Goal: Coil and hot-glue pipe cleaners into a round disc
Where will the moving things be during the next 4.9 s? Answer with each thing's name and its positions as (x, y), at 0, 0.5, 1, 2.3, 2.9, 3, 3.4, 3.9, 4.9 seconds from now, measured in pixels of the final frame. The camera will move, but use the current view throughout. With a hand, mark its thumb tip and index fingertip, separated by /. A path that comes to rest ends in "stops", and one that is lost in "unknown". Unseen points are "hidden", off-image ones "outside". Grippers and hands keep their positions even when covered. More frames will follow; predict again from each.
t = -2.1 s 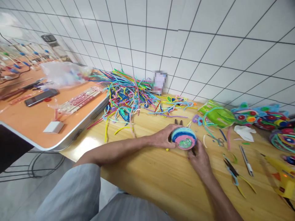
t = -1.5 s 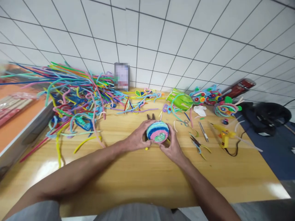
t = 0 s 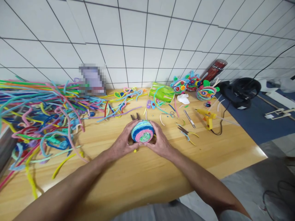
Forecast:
clear plastic ball wrapped in coiled pipe cleaners: (142, 132) (143, 132) (143, 132) (144, 132) (143, 132) (143, 131) (144, 134) (146, 138) (145, 135)
left hand: (142, 143)/(139, 121) (143, 144)/(139, 122) (143, 145)/(139, 122) (142, 145)/(139, 122) (141, 143)/(138, 121) (140, 143)/(138, 121) (127, 126)/(131, 123) (112, 128)/(117, 123) (112, 143)/(116, 141)
right hand: (142, 142)/(150, 119) (140, 145)/(149, 120) (143, 144)/(149, 121) (143, 142)/(149, 121) (143, 142)/(148, 120) (142, 143)/(148, 120) (148, 136)/(154, 116) (154, 132)/(155, 116) (146, 141)/(145, 123)

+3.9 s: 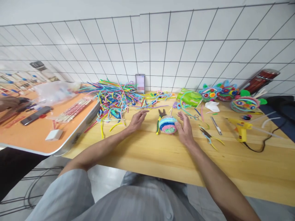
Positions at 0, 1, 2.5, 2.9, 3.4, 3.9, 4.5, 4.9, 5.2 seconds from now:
left hand: (146, 112)/(149, 112) (143, 124)/(145, 124) (143, 126)/(146, 127) (143, 125)/(146, 126) (141, 123)/(144, 124) (111, 95)/(108, 93) (100, 90)/(100, 94) (106, 96)/(103, 98) unknown
right hand: (175, 122)/(179, 111) (167, 128)/(169, 114) (167, 128)/(172, 112) (167, 129)/(174, 113) (167, 130)/(174, 113) (171, 128)/(176, 112) (174, 126)/(177, 111) (177, 123)/(178, 112) (176, 124)/(177, 113)

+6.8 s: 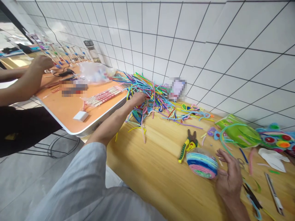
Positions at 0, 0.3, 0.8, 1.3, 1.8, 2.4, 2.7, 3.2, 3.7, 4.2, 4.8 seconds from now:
clear plastic ball wrapped in coiled pipe cleaners: (202, 163) (202, 163) (202, 163) (202, 163) (202, 163) (202, 163) (202, 163) (202, 163) (202, 163) (201, 163) (202, 157)
left hand: (144, 98)/(146, 97) (146, 97)/(149, 92) (148, 98)/(150, 95) (140, 85)/(141, 89) (156, 100)/(156, 97) (157, 99)/(155, 94) (154, 97)/(155, 96) (148, 102)/(150, 100) (146, 117)/(147, 113) (141, 109)/(139, 103) (147, 115)/(146, 109)
right hand: (219, 167)/(220, 149) (219, 168)/(220, 149) (216, 166)/(218, 149) (218, 166)/(218, 149) (218, 166)/(218, 149) (217, 168)/(217, 150) (217, 168)/(216, 149) (217, 168)/(217, 149) (216, 167)/(215, 149) (200, 167)/(209, 149) (198, 158)/(209, 145)

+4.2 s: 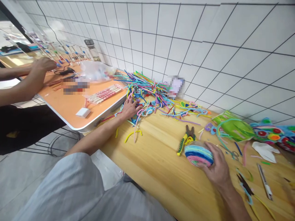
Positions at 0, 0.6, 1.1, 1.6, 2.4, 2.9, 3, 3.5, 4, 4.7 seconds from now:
clear plastic ball wrapped in coiled pipe cleaners: (199, 155) (199, 150) (198, 150) (198, 148) (196, 146) stops
left hand: (142, 106)/(139, 101) (148, 112)/(147, 106) (145, 110)/(146, 108) (139, 96)/(142, 95) (142, 91)/(144, 89) (149, 110)/(150, 106) (148, 109)/(149, 104) (166, 109)/(169, 109) (165, 106)/(168, 107) (168, 103)/(168, 101)
right hand: (197, 159)/(206, 142) (196, 151)/(206, 139) (192, 153)/(206, 138) (203, 156)/(215, 139) (191, 152)/(206, 137) (196, 155)/(211, 139) (196, 155)/(210, 139) (203, 156)/(214, 141) stops

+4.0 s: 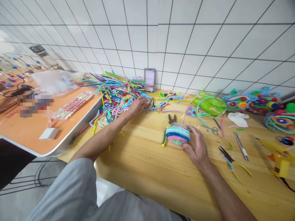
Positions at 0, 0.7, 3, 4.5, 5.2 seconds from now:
clear plastic ball wrapped in coiled pipe cleaners: (177, 134) (178, 134) (185, 155) stops
long lilac pipe cleaner: hidden hidden hidden (175, 93) (178, 111)
left hand: (144, 102)/(148, 101) (146, 97)/(147, 96) (133, 95)/(134, 87) (135, 95)/(132, 88) (153, 103)/(156, 101)

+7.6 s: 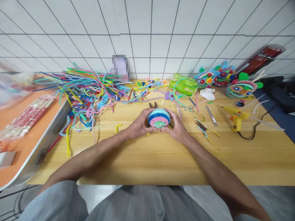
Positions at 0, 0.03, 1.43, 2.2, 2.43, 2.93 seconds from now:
right hand: (159, 129)/(165, 109) (159, 129)/(165, 109) (159, 130)/(165, 109) (175, 112)/(174, 108) (199, 118)/(198, 113) (204, 135)/(208, 130)

